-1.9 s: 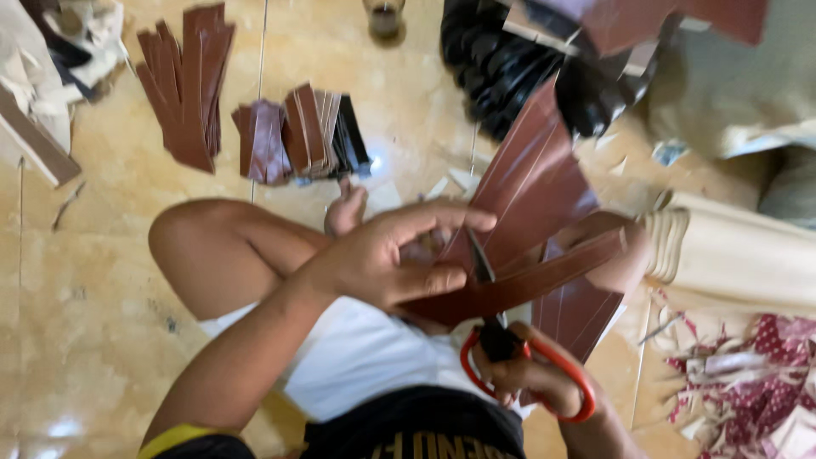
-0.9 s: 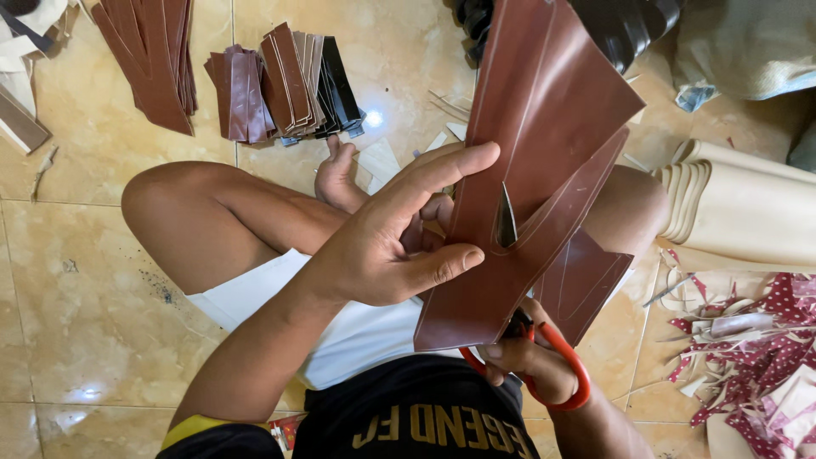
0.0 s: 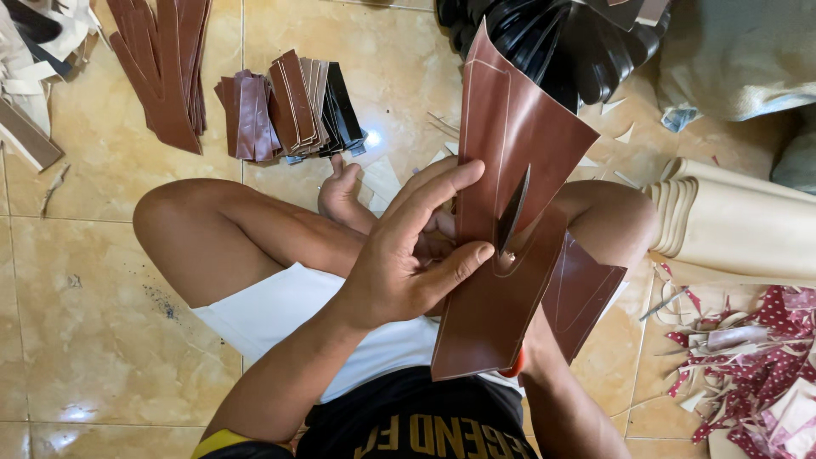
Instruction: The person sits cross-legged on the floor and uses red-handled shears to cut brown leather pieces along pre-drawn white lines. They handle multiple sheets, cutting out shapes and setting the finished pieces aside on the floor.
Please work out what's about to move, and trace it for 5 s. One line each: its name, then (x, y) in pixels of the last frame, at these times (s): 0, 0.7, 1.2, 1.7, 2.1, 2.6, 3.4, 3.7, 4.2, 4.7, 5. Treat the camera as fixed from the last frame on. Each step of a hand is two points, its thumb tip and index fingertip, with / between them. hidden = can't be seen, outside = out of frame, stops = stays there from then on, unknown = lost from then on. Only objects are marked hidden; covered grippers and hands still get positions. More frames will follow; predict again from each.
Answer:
red-handled shears: (507, 229) (497, 249) (499, 270) (508, 283) (517, 281) (488, 280) (546, 271) (558, 264) (486, 300) (490, 304) (492, 305)
brown leather piece with white lines: (491, 223) (488, 269) (462, 238) (443, 241) (371, 141) (425, 144) (423, 187) (429, 173) (447, 172) stops
left hand: (484, 252)/(474, 169) (490, 241)/(482, 165) (460, 240)/(470, 197) (438, 255)/(453, 201) (411, 195)/(415, 165) (453, 254)/(435, 156) (404, 228)/(424, 183) (400, 190)/(412, 169) (433, 204)/(431, 183) (438, 212)/(436, 195) (439, 211)/(439, 197)
right hand: (477, 281)/(474, 265) (466, 270)/(470, 251) (473, 300)/(473, 288) (492, 294)/(497, 307) (494, 286)/(495, 305) (466, 293)/(463, 291) (504, 289)/(495, 293) (527, 272)/(526, 271) (463, 311)/(475, 318) (463, 312)/(474, 332) (465, 313)/(477, 333)

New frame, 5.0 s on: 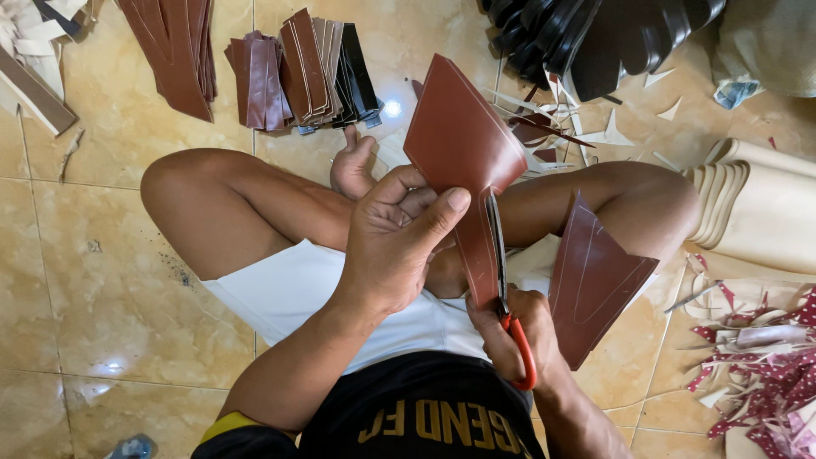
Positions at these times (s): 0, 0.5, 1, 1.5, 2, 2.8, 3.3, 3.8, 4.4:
red-handled shears: (502, 296) (519, 293) (521, 293) (511, 298) (485, 287) (624, 248) (633, 237) (526, 286) (517, 301)
brown leather piece with white lines: (464, 153) (480, 164) (479, 168) (309, 114) hidden hidden (185, 49) stops
brown leather piece with white lines: (593, 278) (593, 278) (593, 278) (593, 278) (593, 278) (548, 232) (525, 164) (493, 141) (487, 163)
left hand: (451, 196)/(452, 180) (455, 198)/(462, 174) (454, 207)/(456, 194) (324, 133)/(320, 98) unknown
right hand: (472, 302)/(484, 323) (499, 302)/(523, 319) (502, 305)/(523, 325) (491, 300)/(507, 306) (469, 300)/(478, 296) (578, 253)/(584, 243) (594, 242)/(572, 242) (497, 288)/(505, 276) (491, 297)/(493, 313)

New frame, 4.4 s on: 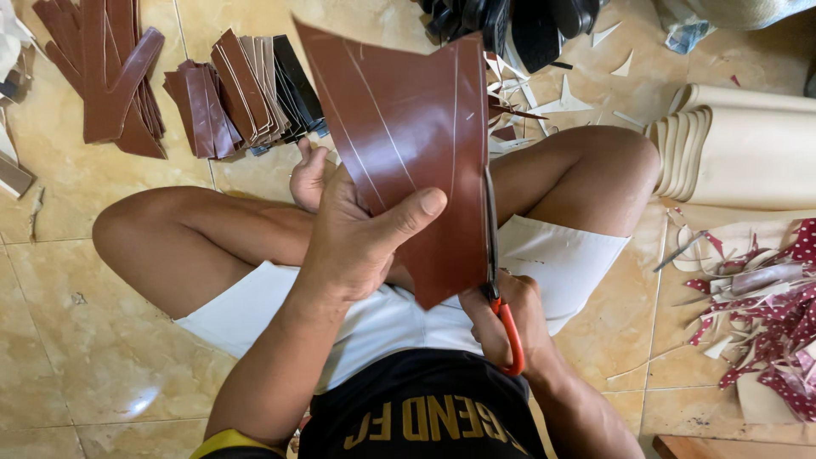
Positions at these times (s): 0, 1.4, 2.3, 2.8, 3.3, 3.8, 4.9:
red-handled shears: (493, 287) (512, 243) (485, 273) (484, 284) (479, 282) (480, 277) (468, 272)
brown leather piece with white lines: (414, 153) (435, 212) (383, 143) (438, 102) (458, 111) (468, 114) (445, 124)
left hand: (443, 202)/(442, 161) (460, 265)/(463, 244) (450, 195)/(457, 178) (416, 185)/(410, 138) (427, 192)/(421, 107) (441, 215)/(446, 131) (428, 187)/(407, 99)
right hand: (466, 287)/(472, 302) (488, 249)/(481, 256) (454, 273)/(467, 269) (458, 290)/(460, 286) (452, 296)/(456, 274) (454, 289)/(458, 284) (441, 277)/(457, 296)

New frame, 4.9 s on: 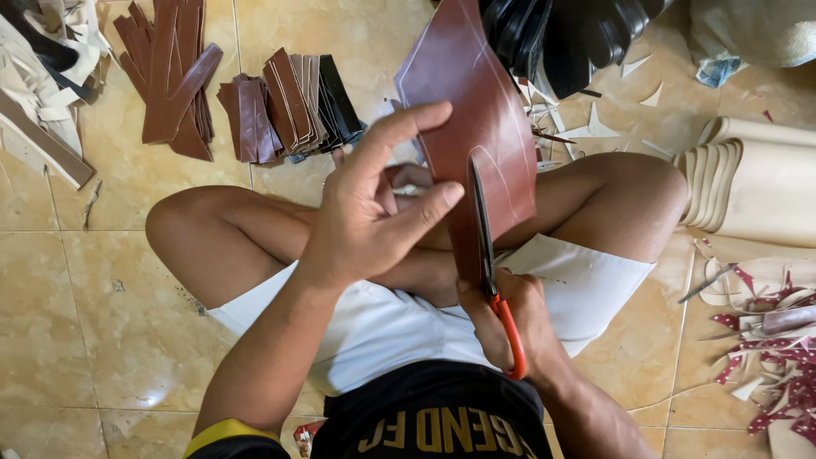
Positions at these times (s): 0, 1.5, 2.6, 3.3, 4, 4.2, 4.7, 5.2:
red-handled shears: (490, 280) (504, 317) (491, 238) (494, 241) (508, 255) (549, 277) (520, 285) (543, 268)
brown leather piece with white lines: (474, 134) (521, 207) (472, 187) (463, 231) (449, 232) (444, 237) (439, 279) (402, 209)
left hand: (456, 193)/(441, 108) (437, 271)/(478, 191) (466, 254)/(436, 169) (467, 234)/(447, 152) (456, 230)/(448, 171) (449, 239)/(458, 203) (469, 268)/(486, 229) (383, 165)/(358, 112)
right hand: (463, 283)/(477, 304) (513, 356)/(516, 364) (483, 313)/(474, 312) (489, 270)/(471, 274) (489, 280)/(486, 280) (520, 287)/(514, 292) (493, 298)/(499, 283) (519, 275)/(522, 297)

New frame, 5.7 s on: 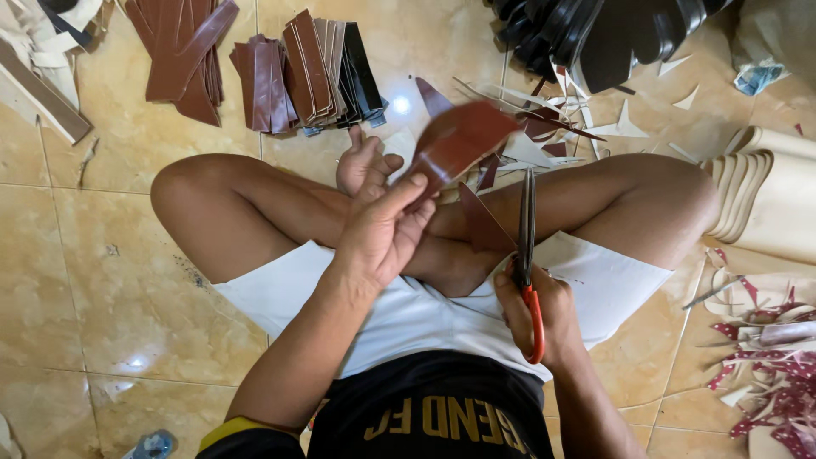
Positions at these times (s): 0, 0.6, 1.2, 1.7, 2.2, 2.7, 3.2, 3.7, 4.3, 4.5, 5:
red-handled shears: (525, 272) (512, 289) (519, 287) (534, 281) (522, 275) (542, 265) (527, 287) (530, 236) (540, 254) (576, 241) (499, 273)
brown leather piece with white lines: (456, 143) (457, 78) (481, 121) (507, 112) (502, 110) (524, 149) (496, 171) (506, 216) (510, 220) (497, 188) (475, 129)
left hand: (417, 178)/(403, 156) (494, 228)/(487, 143) (509, 247)/(506, 163) (513, 227)/(514, 154) (501, 208)/(500, 144) (516, 238)/(517, 182) (490, 181)/(447, 77) (507, 226)/(508, 165) (513, 245)/(515, 179) (465, 206)/(474, 134) (474, 187)/(458, 115)
right hand: (499, 276)/(507, 289) (484, 300)/(488, 278) (493, 287)/(498, 303) (496, 276)/(502, 261) (487, 279)/(499, 298) (498, 258)/(505, 247) (484, 301)/(492, 301) (493, 269)/(490, 246) (495, 271)/(511, 273) (548, 246)/(540, 254) (478, 292)/(479, 284)

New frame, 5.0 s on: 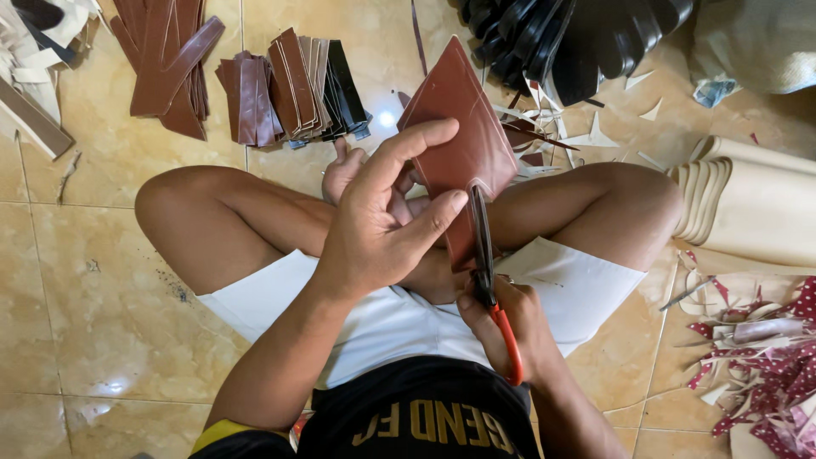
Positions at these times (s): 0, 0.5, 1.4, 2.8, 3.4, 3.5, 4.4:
red-handled shears: (486, 283) (490, 286) (497, 295) (512, 293) (539, 275) (572, 264) (613, 283)
brown leather piece with white lines: (459, 147) (456, 146) (454, 142) (274, 95) (137, 35) stops
triangular brown leather scrap: hidden hidden hidden (466, 240) (466, 240) (463, 229) (452, 108)
left hand: (459, 201)/(443, 134) (460, 208)/(439, 140) (447, 194)/(432, 128) (251, 113)/(227, 66) (296, 113)/(265, 75) (419, 223)/(431, 168) (481, 153)/(410, 90)
right hand: (466, 303)/(467, 294) (467, 297)/(464, 293) (479, 305)/(481, 311) (493, 302)/(500, 311) (513, 278)/(523, 288) (542, 268)/(544, 280) (586, 278)/(576, 297)

